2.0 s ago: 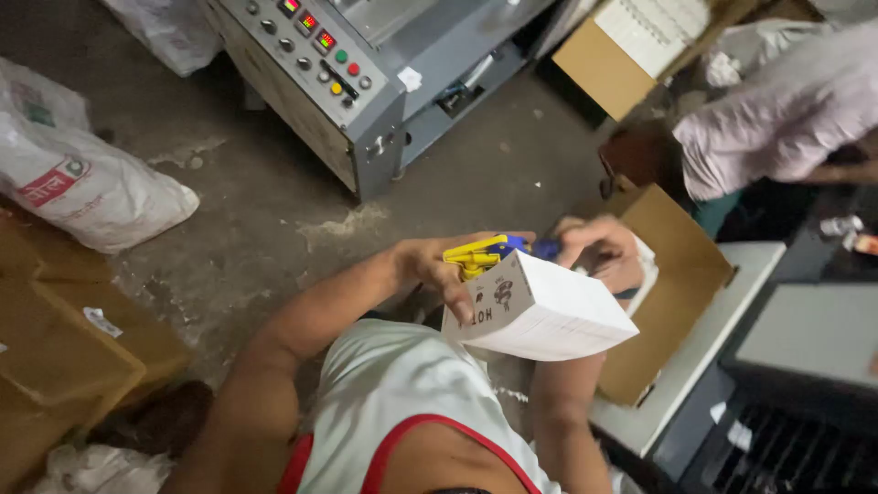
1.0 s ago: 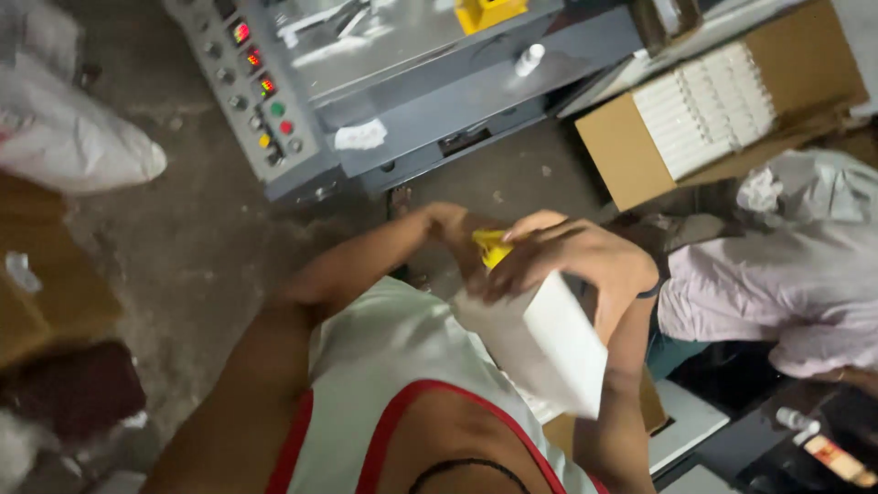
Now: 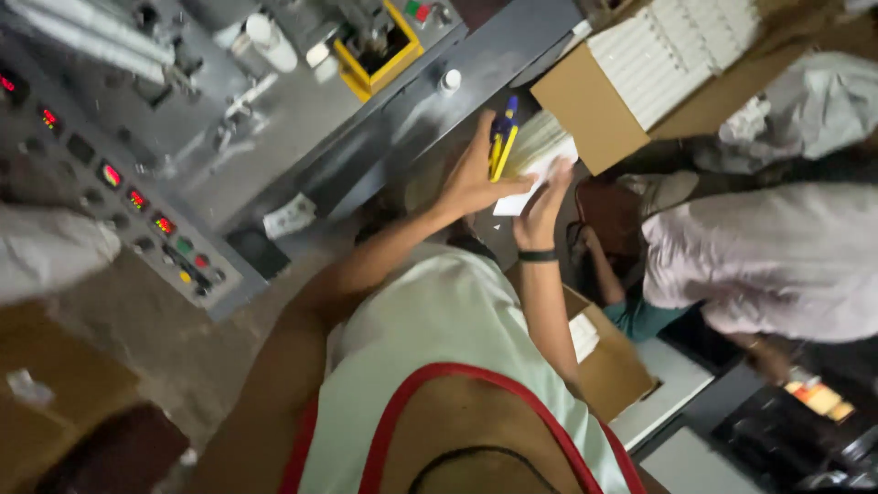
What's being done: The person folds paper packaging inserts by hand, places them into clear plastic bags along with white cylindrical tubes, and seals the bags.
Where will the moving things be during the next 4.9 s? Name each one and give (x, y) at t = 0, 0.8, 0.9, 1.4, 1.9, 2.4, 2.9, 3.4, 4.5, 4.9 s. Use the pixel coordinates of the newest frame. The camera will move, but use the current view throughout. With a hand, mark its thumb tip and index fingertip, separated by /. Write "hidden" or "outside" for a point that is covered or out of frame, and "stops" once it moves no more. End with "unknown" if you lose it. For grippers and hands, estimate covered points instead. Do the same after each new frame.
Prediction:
yellow and blue scissors: (503, 140) (544, 128) (556, 148) (549, 143) (532, 160) (511, 158) (500, 181) (571, 136) outside outside
thick stack of printed paper blanks: (538, 162) (661, 72) (675, 68) (702, 19) outside outside outside (677, 42) (631, 273) (674, 241)
left hand: (534, 184)/(495, 114) (564, 132)/(550, 99) (570, 148)/(566, 121) (582, 157)/(564, 144) (565, 182)/(543, 159) (555, 177)/(528, 161) (541, 190)/(517, 175) (607, 145)/(580, 138) outside outside
right hand: (559, 166)/(547, 146) (723, 54)/(670, 25) (736, 47)/(692, 20) outside outside outside outside (770, 12)/outside (654, 269)/(630, 254) (694, 269)/(668, 255)

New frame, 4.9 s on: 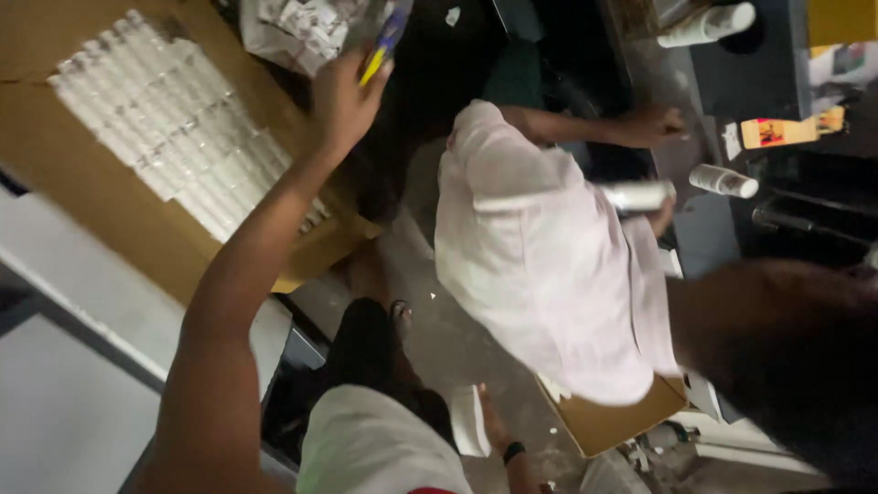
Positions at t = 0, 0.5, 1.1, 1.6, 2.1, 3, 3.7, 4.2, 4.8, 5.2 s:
thick stack of printed paper blanks: (469, 420) hidden hidden (463, 414) outside outside outside outside outside outside
left hand: (390, 61)/(373, 58) (597, 26)/(598, 20) (535, 16)/(533, 6) (388, 330)/(385, 326) outside outside outside outside outside outside

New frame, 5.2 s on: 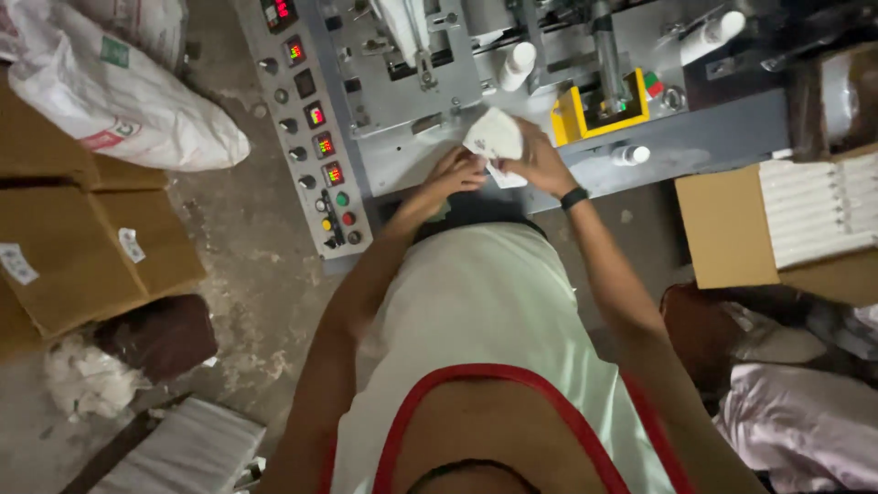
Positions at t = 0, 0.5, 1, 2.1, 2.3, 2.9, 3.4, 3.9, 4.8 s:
thick stack of printed paper blanks: (495, 143) (515, 111) stops
thin bunch of printed paper blanks: hidden hidden (455, 125) (445, 162) (452, 130) (419, 122) (443, 158) (426, 128) (441, 157)
left hand: (473, 154)/(479, 146) (512, 122)/(510, 128) (434, 82)/(456, 92) (439, 175)/(439, 154) (437, 107)/(444, 102) (422, 121)/(418, 121) (422, 174)/(431, 160) (393, 82)/(422, 94) (424, 177)/(431, 157)
right hand: (500, 167)/(506, 117) (529, 140)/(532, 119) (467, 178)/(458, 129) (527, 131)/(530, 108) (461, 175)/(454, 130) (436, 160)/(437, 133) (525, 131)/(526, 107) (436, 184)/(423, 136) (520, 139)/(518, 116)

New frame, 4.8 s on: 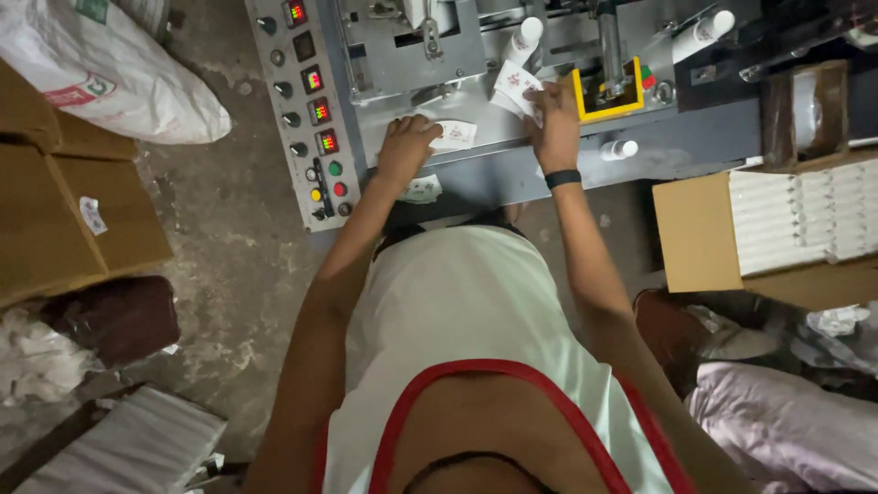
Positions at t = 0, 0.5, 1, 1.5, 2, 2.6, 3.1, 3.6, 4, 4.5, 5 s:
thin bunch of printed paper blanks: (450, 134) (451, 97) (431, 36) (410, 80) (435, 124) (421, 115) (449, 120) (434, 90) (428, 83) (448, 115) (426, 66)
left hand: (431, 154)/(440, 133) (418, 52)/(446, 58) (348, 5)/(395, 13) (305, 48)/(346, 50) (414, 90)/(434, 102) (379, 79)/(416, 93) (424, 141)/(433, 120) (401, 48)/(428, 67) (383, 36)/(416, 54) (425, 132)/(435, 115) (386, 31)/(416, 43)
right hand: (531, 120)/(533, 96) (461, 149)/(456, 97) (440, 84)/(447, 56) (432, 127)/(437, 95) (426, 174)/(436, 108) (431, 161)/(436, 121) (534, 114)/(538, 84) (443, 149)/(442, 106) (438, 112)/(448, 86) (533, 113)/(535, 87) (442, 137)/(430, 78)

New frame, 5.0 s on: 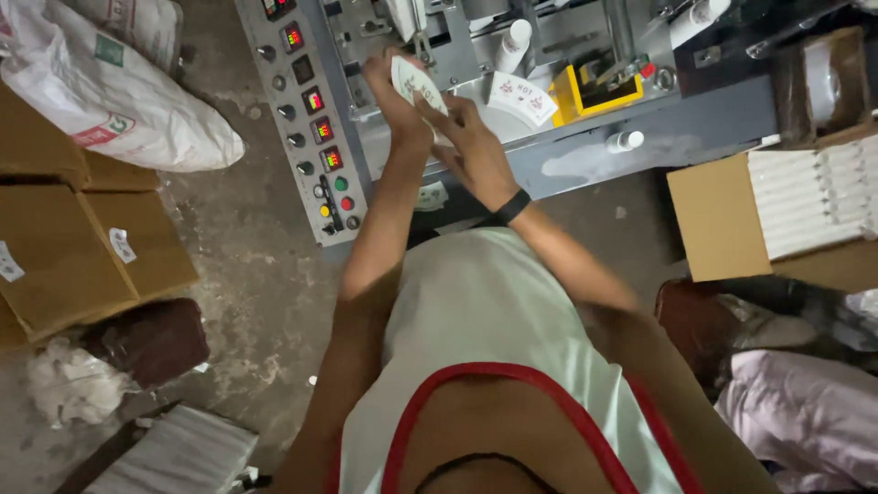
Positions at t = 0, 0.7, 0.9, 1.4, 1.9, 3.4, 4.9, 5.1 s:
thin bunch of printed paper blanks: (417, 88) (364, 103) (417, 113) (418, 123) (451, 123) (432, 129) (418, 94) (411, 104)
left hand: (376, 57)/(406, 66) (331, 80)/(357, 82) (409, 90)/(418, 94) (432, 80)/(432, 102) (438, 142)/(435, 121) (406, 95)/(435, 110) (381, 53)/(416, 84) (370, 69)/(403, 88)
right hand: (438, 155)/(421, 100) (456, 139)/(442, 117) (425, 174)/(431, 116) (424, 154)/(428, 119) (525, 117)/(527, 89) (422, 183)/(424, 115) (436, 148)/(430, 118) (434, 135)/(433, 113)

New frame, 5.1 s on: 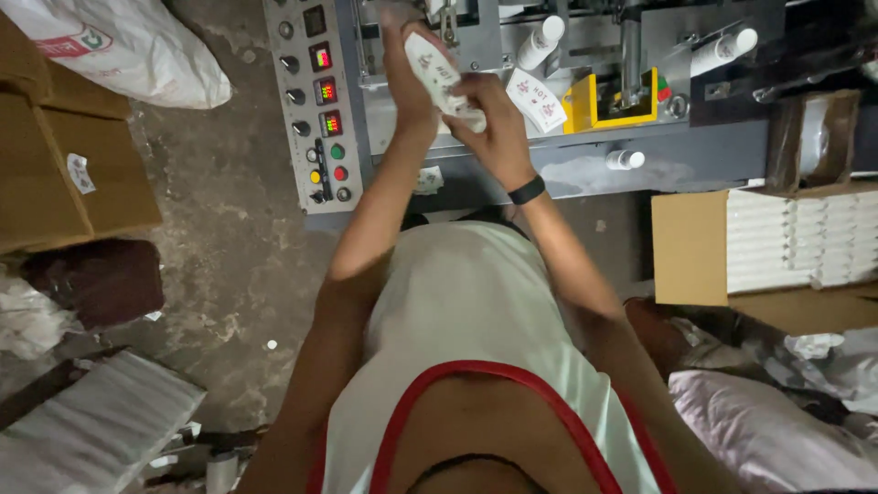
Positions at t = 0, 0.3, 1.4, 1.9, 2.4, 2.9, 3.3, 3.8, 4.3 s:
thin bunch of printed paper blanks: (440, 80) (454, 106) (455, 67) (460, 100) (505, 91) (448, 45) (462, 104) (474, 81) (452, 40)
left hand: (404, 33)/(434, 61) (445, 130)/(447, 105) (419, 11)/(457, 57) (450, 122)/(447, 99) (483, 95)/(483, 69) (423, 2)/(445, 36) (444, 125)/(447, 101) (455, 47)/(467, 49) outside/(456, 26)
right hand: (458, 117)/(461, 93) (473, 129)/(473, 102) (462, 126)/(465, 95) (473, 123)/(482, 96) (516, 127)/(521, 81) (467, 103)/(471, 93) (525, 117)/(527, 93) (477, 137)/(482, 83) (466, 92)/(470, 86)

